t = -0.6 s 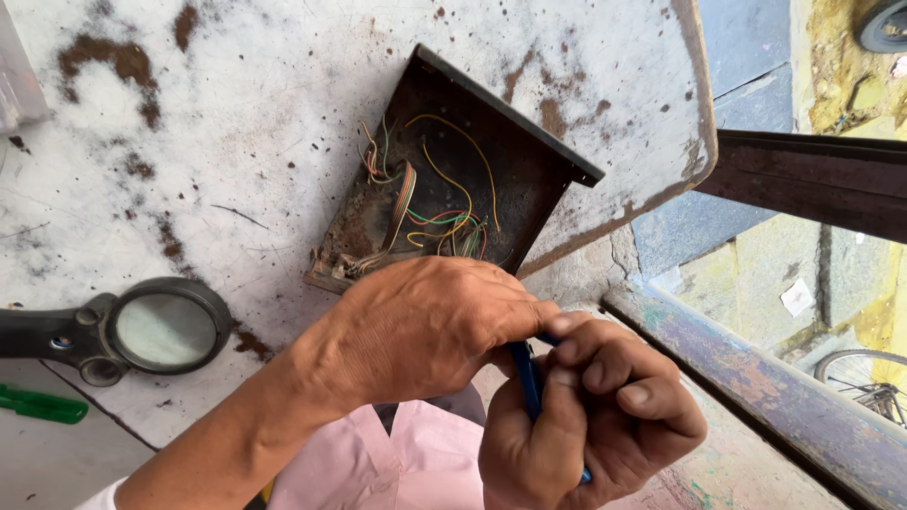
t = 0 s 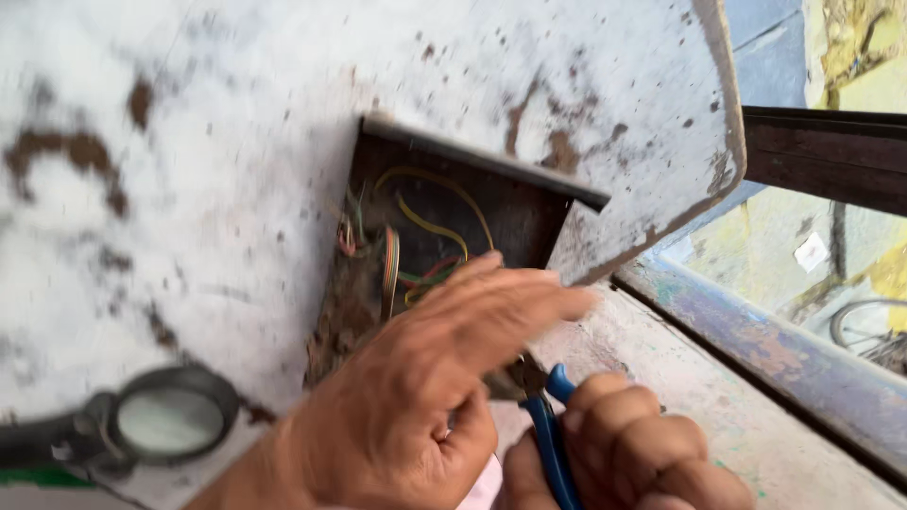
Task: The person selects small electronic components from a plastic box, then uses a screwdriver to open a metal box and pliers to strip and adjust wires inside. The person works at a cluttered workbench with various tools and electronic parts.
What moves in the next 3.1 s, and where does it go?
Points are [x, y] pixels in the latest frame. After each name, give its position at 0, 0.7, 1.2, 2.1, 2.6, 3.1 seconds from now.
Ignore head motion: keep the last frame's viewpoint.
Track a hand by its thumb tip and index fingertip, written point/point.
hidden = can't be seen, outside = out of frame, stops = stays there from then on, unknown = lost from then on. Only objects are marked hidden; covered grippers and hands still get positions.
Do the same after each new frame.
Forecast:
open black metal box with wires: [442, 248] [422, 262] [423, 257] [438, 257] [448, 248] [473, 220]
blue-handled long-nose pliers: [544, 404] [533, 409] [553, 392] [594, 358] [744, 440] [746, 423]
left hand: [483, 384]/[576, 285] [385, 293]/[339, 148] [375, 291]/[318, 168] [365, 285]/[350, 148] [459, 412]/[421, 439] [480, 305]/[451, 295]
right hand: [590, 437]/[644, 486] [532, 447]/[598, 500] unknown

